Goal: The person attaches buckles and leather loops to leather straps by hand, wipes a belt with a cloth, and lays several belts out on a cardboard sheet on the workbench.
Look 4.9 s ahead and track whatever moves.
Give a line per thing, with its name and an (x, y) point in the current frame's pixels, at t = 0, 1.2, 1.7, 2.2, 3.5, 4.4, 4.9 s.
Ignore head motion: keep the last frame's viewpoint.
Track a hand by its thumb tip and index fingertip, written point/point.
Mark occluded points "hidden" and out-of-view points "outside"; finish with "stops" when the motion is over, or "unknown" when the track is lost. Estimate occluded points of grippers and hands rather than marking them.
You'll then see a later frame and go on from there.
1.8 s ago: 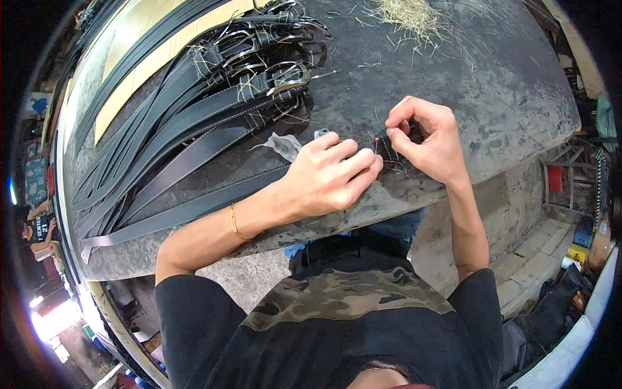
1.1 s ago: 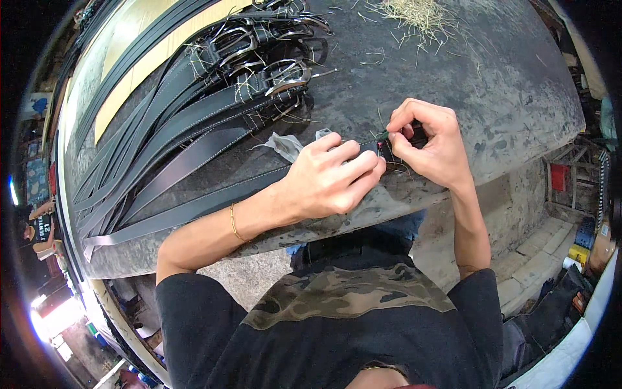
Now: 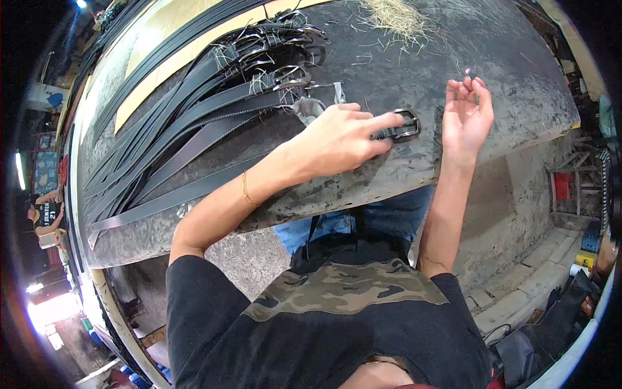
gray cloth rag: (309, 109) (375, 16) (288, 155) (304, 164) (305, 167) (303, 34) (282, 151)
small green stick with glowing tip: (468, 75) (421, 92) (429, 96) (387, 119) (387, 134) (428, 87) (516, 138)
left hand: (368, 151)/(384, 143) outside (367, 160)/(362, 147) (371, 170)/(373, 160) (370, 175)/(373, 164) (390, 26)/(391, 12) (365, 155)/(358, 137)
right hand: (477, 83)/(476, 78) (431, 98)/(433, 91) (437, 99)/(438, 92) (394, 119)/(394, 110) (392, 133)/(391, 127) (436, 94)/(436, 87) (512, 151)/(517, 143)

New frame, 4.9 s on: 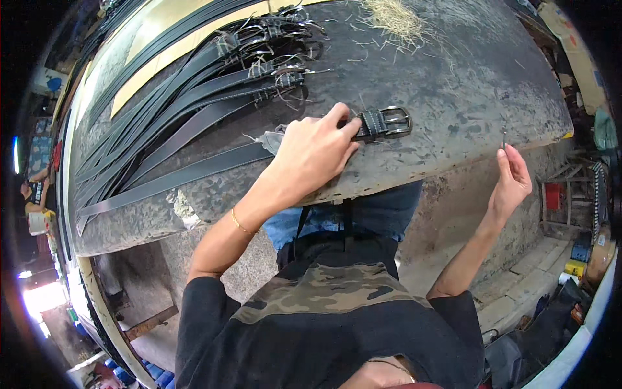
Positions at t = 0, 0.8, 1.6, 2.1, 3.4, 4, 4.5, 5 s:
black leather belt with buckle: (231, 159) (248, 153) (235, 157) (238, 155) (233, 159) (241, 157) (244, 152) (243, 152)
gray cloth rag: (272, 141) (274, 132) (289, 126) (290, 130) (273, 121) (309, 141) stops
small green stick with glowing tip: (504, 139) (501, 145) (398, 97) (368, 119) (447, 90) (386, 118) stops
left hand: (353, 148)/(347, 131) (341, 127)/(354, 111) (355, 141)/(363, 131) (349, 153)/(360, 140) (369, 123)/(360, 114) (368, 145)/(368, 138) stops
right hand: (500, 152)/(506, 144) (516, 155)/(518, 148) (411, 101)/(410, 92) (378, 119)/(376, 111) (453, 99)/(452, 91) (394, 114)/(393, 110) stops

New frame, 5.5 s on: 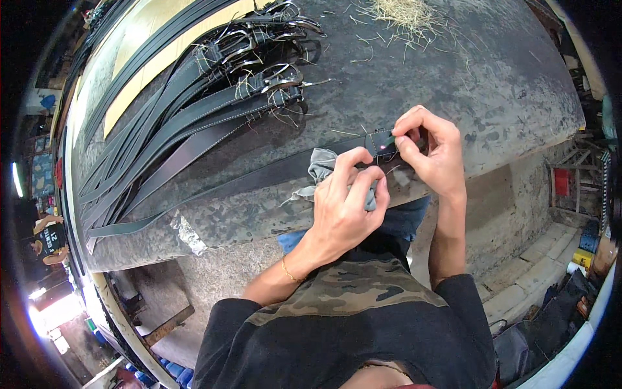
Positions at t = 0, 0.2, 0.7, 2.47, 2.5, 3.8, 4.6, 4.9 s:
black leather belt with buckle: (245, 183) (245, 184) (243, 184) (244, 179) (244, 179) (265, 163) stops
gray cloth rag: (322, 166) (321, 167) (322, 168) (327, 160) (327, 160) (347, 154) (473, 110) (524, 207)
small green stick with glowing tip: (389, 141) (385, 150) (382, 152) (400, 147) (400, 147) (507, 145) (539, 183) (554, 244)
left hand: (377, 181)/(377, 174) (378, 183)/(378, 175) (379, 185)/(377, 176) (381, 163)/(383, 157) (382, 163)/(383, 157) (361, 203)/(376, 184) (486, 166)/(507, 134) (530, 196)/(538, 191)
right hand: (398, 140)/(399, 134) (394, 147)/(395, 142) (392, 147)/(393, 144) (408, 147)/(412, 142) (408, 147)/(412, 142) (514, 158)/(517, 154) (543, 192)/(543, 185) (553, 247)/(554, 241)

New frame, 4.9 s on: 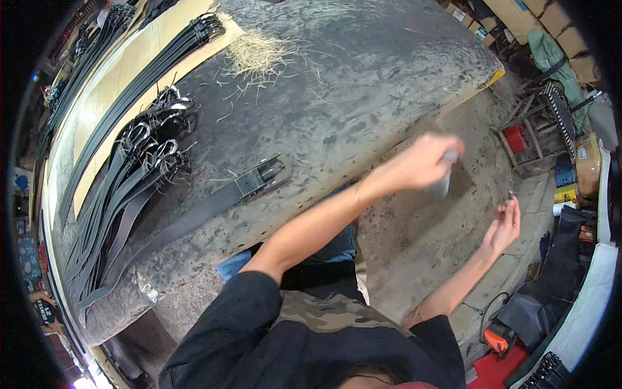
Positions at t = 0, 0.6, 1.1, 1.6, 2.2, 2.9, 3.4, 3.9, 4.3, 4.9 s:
black leather belt with buckle: (194, 216) (194, 216) (194, 216) (194, 216) (194, 216) (202, 213) (81, 87) (140, 96) (140, 101) (136, 107)
gray cloth rag: (442, 177) (343, 236) (338, 242) (330, 244) (325, 273) (124, 261) hidden (46, 196) (60, 196) (81, 197)
small green stick with glowing tip: (511, 195) (419, 118) (416, 120) (418, 123) hidden hidden hidden hidden hidden hidden
left hand: (444, 162)/(453, 153) (347, 236)/(355, 224) (343, 245)/(349, 233) (336, 245)/(341, 236) (340, 282)/(336, 263) (153, 252)/(134, 236) unknown
right hand: (510, 199)/(511, 193) (419, 109)/(414, 101) (414, 109)/(409, 106) (415, 114)/(413, 109) (326, 152)/(317, 131) (291, 153)/(312, 152) outside (221, 13)/(228, 8) (228, 12)/(242, 3) (235, 4)/(243, 0)

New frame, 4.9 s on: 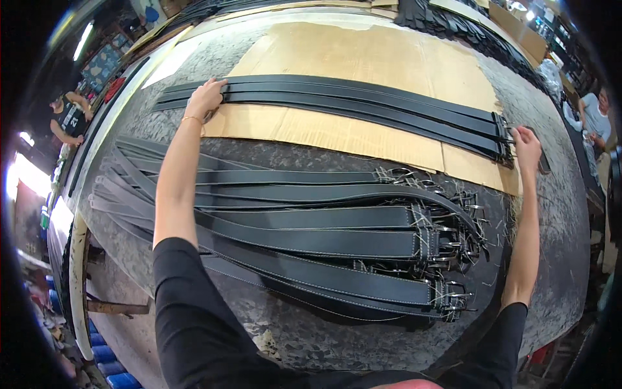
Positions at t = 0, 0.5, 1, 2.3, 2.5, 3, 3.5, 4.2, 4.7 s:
black leather belt with buckle: (330, 85) (369, 87) (332, 78) stops
gray cloth rag: (211, 111) (320, 101) (361, 108) (374, 90) (373, 89) (385, 111) (213, 103) (195, 97) hidden
small green stick with glowing tip: hidden hidden hidden (580, 287) (579, 282) (549, 293) (556, 288) hidden hidden
left hand: (218, 93)/(230, 78) (327, 117)/(334, 93) (367, 115)/(369, 103) (404, 123)/(401, 117) (405, 123)/(401, 115) (415, 114)/(404, 85) (244, 86)/(248, 68) (213, 95)/(231, 75) (214, 93)/(223, 82)
right hand: (516, 129)/(518, 129) (517, 132)/(517, 133) (565, 326)/(567, 321) (583, 290)/(584, 287) (581, 290)/(582, 285) (548, 298)/(549, 293) (553, 298)/(551, 295) (559, 305)/(558, 298) (558, 305)/(558, 297)

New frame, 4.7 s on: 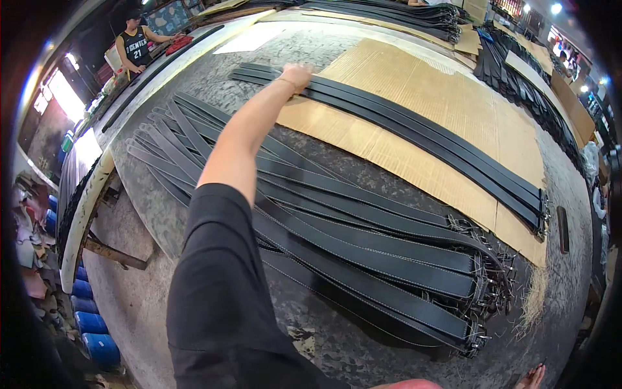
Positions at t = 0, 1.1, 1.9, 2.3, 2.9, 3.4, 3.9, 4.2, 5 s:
black leather belt with buckle: (326, 258) (326, 258) (326, 258) (326, 258) (339, 300) (323, 301) (328, 307) (336, 312) (339, 321)
gray cloth rag: hidden (261, 86) (393, 310) (449, 276) (418, 362) (428, 361) (438, 359) (431, 362) (428, 363)
small green stick with glowing tip: hidden hidden (542, 354) (539, 346) (540, 356) outside outside outside (456, 386)
left hand: (298, 85)/(310, 77) (289, 88)/(289, 86) (411, 306)/(413, 289) (450, 322)/(452, 305) outside/(437, 378) (445, 381)/(451, 374) (442, 386)/(446, 386) (440, 388)/outside outside
right hand: (539, 372)/(541, 366) (538, 376)/(541, 367) (539, 362)/(544, 355) (538, 352)/(542, 345) (534, 365)/(539, 358) outside outside outside outside

